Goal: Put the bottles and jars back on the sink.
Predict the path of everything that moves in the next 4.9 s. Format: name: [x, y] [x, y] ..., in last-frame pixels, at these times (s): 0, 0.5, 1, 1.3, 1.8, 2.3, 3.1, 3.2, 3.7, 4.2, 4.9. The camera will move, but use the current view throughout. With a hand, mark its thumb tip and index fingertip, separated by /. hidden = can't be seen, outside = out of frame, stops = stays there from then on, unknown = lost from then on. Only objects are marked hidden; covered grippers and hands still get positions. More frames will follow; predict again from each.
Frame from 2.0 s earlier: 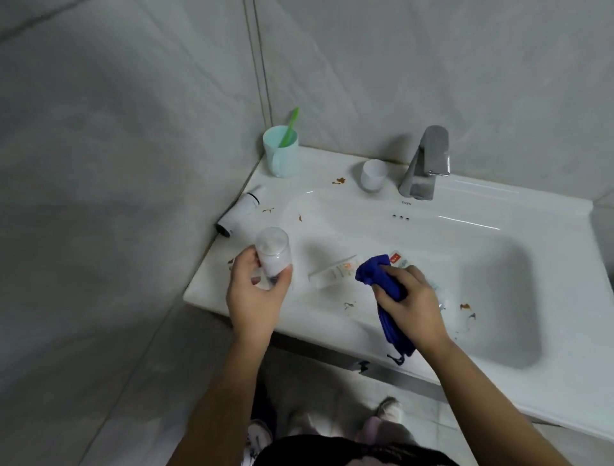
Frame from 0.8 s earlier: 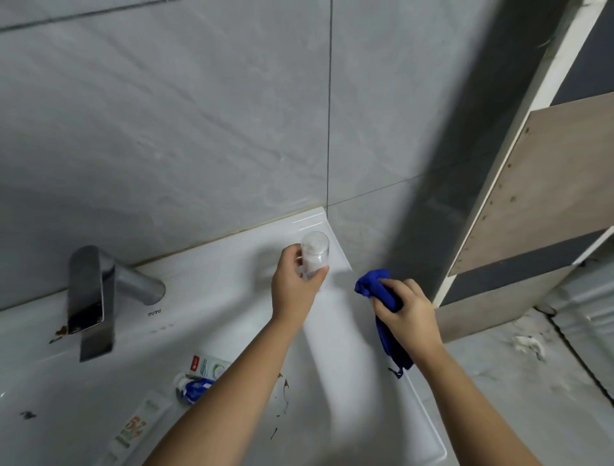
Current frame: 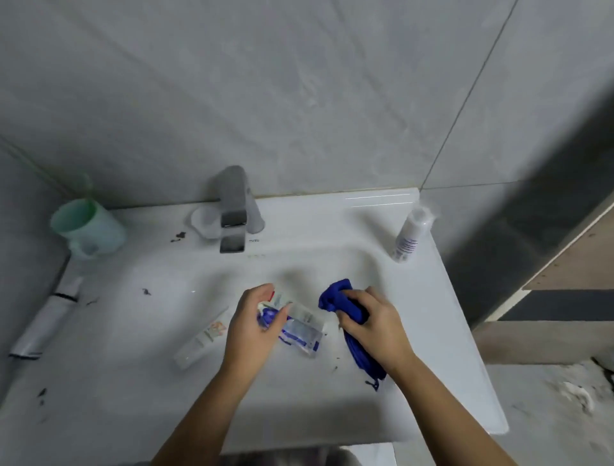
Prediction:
white spray bottle with brown shoulder: [46, 322] [46, 322] [69, 306] [61, 309] [133, 301] [365, 281] [453, 292] stops
blue cloth: [353, 325] [174, 327] [148, 325] [153, 323] [249, 335] [423, 342] [502, 363] [502, 368] [396, 370] [222, 329] [178, 292]
left hand: [286, 310]/[275, 289] [54, 325]/[38, 320] [62, 320]/[46, 302] [51, 321]/[45, 305] [137, 320]/[106, 288] [373, 289]/[363, 253] [458, 305]/[459, 280] [456, 305]/[459, 278] [325, 328]/[323, 311] [111, 309]/[102, 298] [82, 252]/[85, 255]
right hand: [339, 313]/[338, 294] [161, 319]/[160, 301] [133, 316]/[134, 300] [140, 313]/[140, 297] [240, 324]/[234, 308] [413, 320]/[416, 305] [493, 340]/[499, 327] [492, 344]/[498, 329] [384, 349]/[386, 331] [209, 318]/[209, 299] [167, 282]/[170, 267]

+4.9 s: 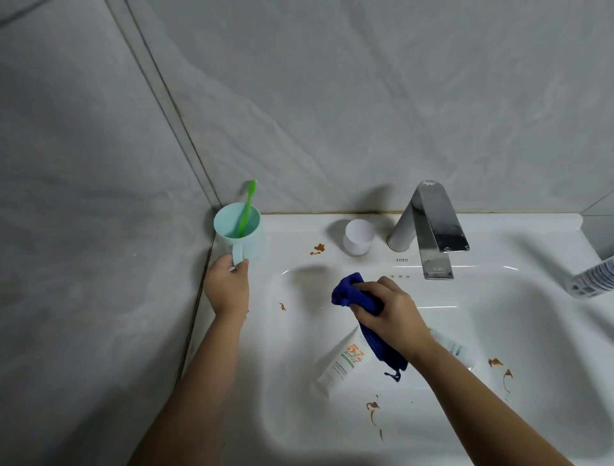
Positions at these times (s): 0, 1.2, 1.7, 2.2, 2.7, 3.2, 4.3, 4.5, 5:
mint cup with green toothbrush: [239, 232] [548, 231] [500, 227] stops
small white jar: [359, 236] [359, 236] [359, 236] [359, 236] [359, 236] [361, 233] [591, 261] [581, 258] [578, 251]
blue cloth: [368, 317] [609, 351] [584, 334] [570, 343] [489, 335] [496, 339] outside outside outside
left hand: [243, 260]/[244, 264] [550, 267]/[546, 265] [505, 258]/[501, 260] [470, 302]/[458, 287] [365, 256]/[339, 235] [375, 244]/[354, 221] [593, 277]/[554, 242] [576, 271]/[544, 241] [560, 267]/[537, 235]
right hand: [354, 304]/[353, 287] [589, 329]/[585, 312] [567, 316]/[562, 299] [551, 323]/[545, 305] [473, 320]/[473, 302] [479, 322]/[483, 305] outside outside/[611, 335] [607, 353]/[605, 336]

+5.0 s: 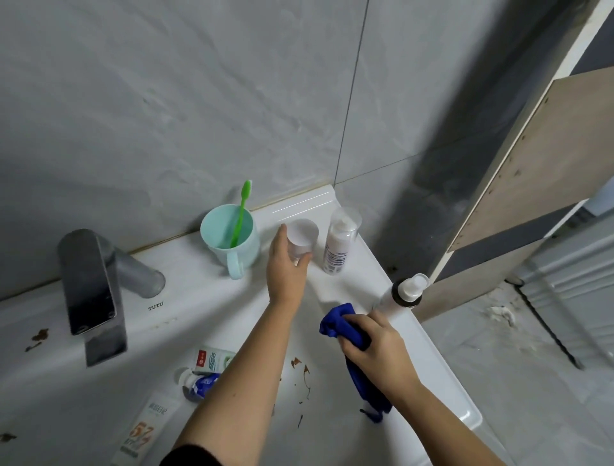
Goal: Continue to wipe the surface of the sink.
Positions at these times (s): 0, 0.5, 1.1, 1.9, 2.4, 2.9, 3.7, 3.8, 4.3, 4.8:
small white jar: [301, 238] [298, 254] hidden hidden hidden hidden hidden hidden hidden hidden
blue cloth: [354, 351] [303, 413] outside outside outside outside outside outside outside outside
left hand: [308, 252]/[283, 226] [183, 455]/[164, 439] outside outside outside outside outside outside outside outside
right hand: [340, 335]/[338, 317] [281, 404]/[272, 381] outside outside outside outside outside outside outside outside

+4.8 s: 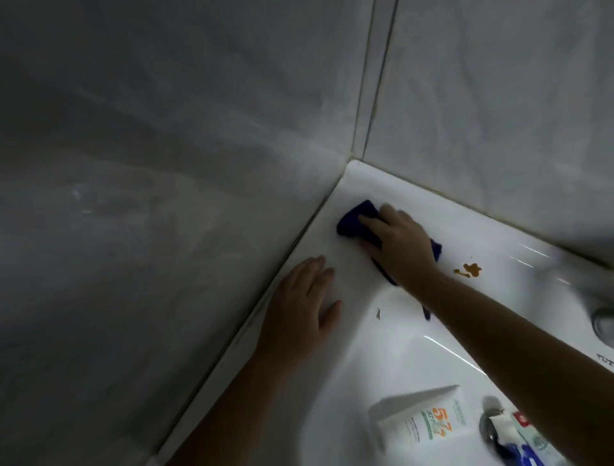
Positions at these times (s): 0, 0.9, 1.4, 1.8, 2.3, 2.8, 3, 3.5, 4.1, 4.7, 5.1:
blue cloth: [368, 229] [363, 219] [483, 281] [487, 266] [540, 274] [515, 278] [419, 233] [436, 208] [558, 311] [501, 270] [416, 236]
left hand: [338, 295]/[328, 268] [337, 297]/[329, 269] [353, 287]/[340, 264] [358, 279]/[352, 253] [360, 279]/[352, 252] [360, 279]/[353, 252] [361, 279]/[354, 252] [361, 280]/[354, 252] [359, 279]/[351, 252] [361, 279]/[353, 252] [344, 283]/[336, 260]
right hand: [364, 239]/[366, 221] [357, 224]/[359, 207] [481, 273]/[495, 258] [483, 259]/[492, 258] [534, 275]/[548, 260] [512, 273]/[517, 266] [414, 234]/[421, 228] [431, 211]/[439, 205] [552, 306]/[573, 298] [491, 270]/[505, 262] [413, 237]/[422, 227]

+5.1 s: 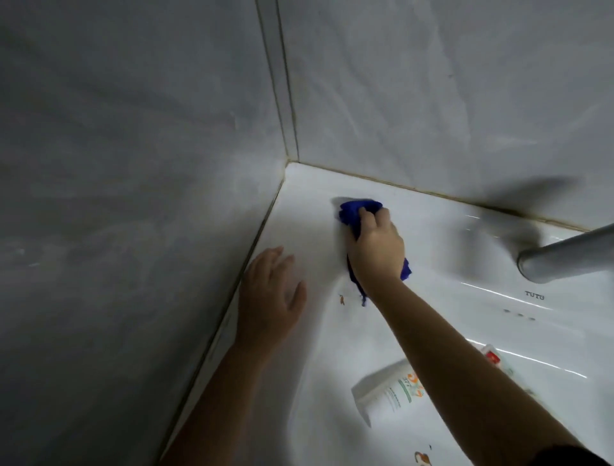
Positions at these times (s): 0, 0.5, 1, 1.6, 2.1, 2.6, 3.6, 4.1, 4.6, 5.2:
blue cloth: [360, 222] [330, 211] [394, 194] [350, 219] [295, 173] [314, 215] [241, 340] [205, 444] outside outside
left hand: [300, 279]/[291, 260] [289, 293]/[281, 271] [288, 292]/[280, 271] [289, 292]/[279, 271] [289, 293]/[281, 270] [287, 295]/[277, 272] [232, 459]/[221, 424] outside outside outside
right hand: [356, 223]/[364, 213] [326, 215]/[333, 202] [383, 200]/[395, 191] [347, 224]/[352, 212] [295, 184]/[298, 166] [307, 218]/[314, 203] [237, 351]/[234, 329] outside/[202, 434] outside outside

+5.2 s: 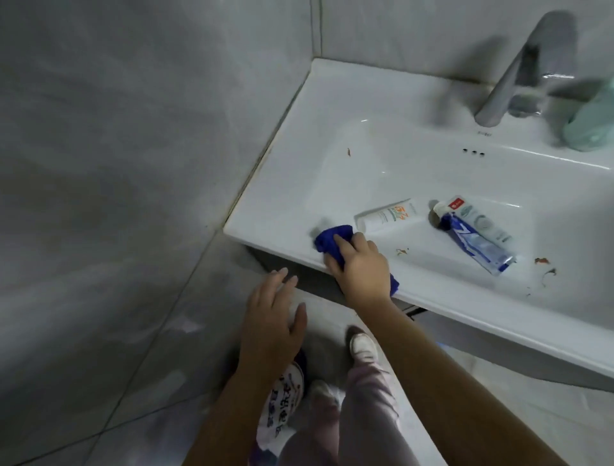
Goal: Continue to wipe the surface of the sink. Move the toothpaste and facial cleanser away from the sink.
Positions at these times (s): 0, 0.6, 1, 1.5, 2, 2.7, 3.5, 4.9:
blue cloth: [341, 248] [455, 291] [519, 321] [482, 220] [462, 212] [380, 173] [545, 241] [451, 176]
white tube with orange print: [387, 216] [387, 216] [387, 216] [402, 212] [398, 216] [292, 155] [287, 151] [287, 151]
blue toothpaste tube: [475, 241] [475, 241] [475, 241] [475, 241] [475, 241] [475, 241] [475, 241] [380, 112]
left hand: [302, 297]/[295, 278] [400, 303]/[396, 283] [405, 286]/[399, 273] [399, 220]/[383, 215] [384, 223]/[383, 204] [292, 174]/[278, 163] [447, 222]/[448, 209] [338, 136]/[341, 125]
right hand: [330, 255]/[339, 239] [444, 295]/[452, 281] [515, 297]/[518, 290] [479, 196]/[476, 189] [460, 190]/[458, 186] [373, 155]/[375, 158] [545, 215]/[543, 220] [452, 148]/[451, 160]

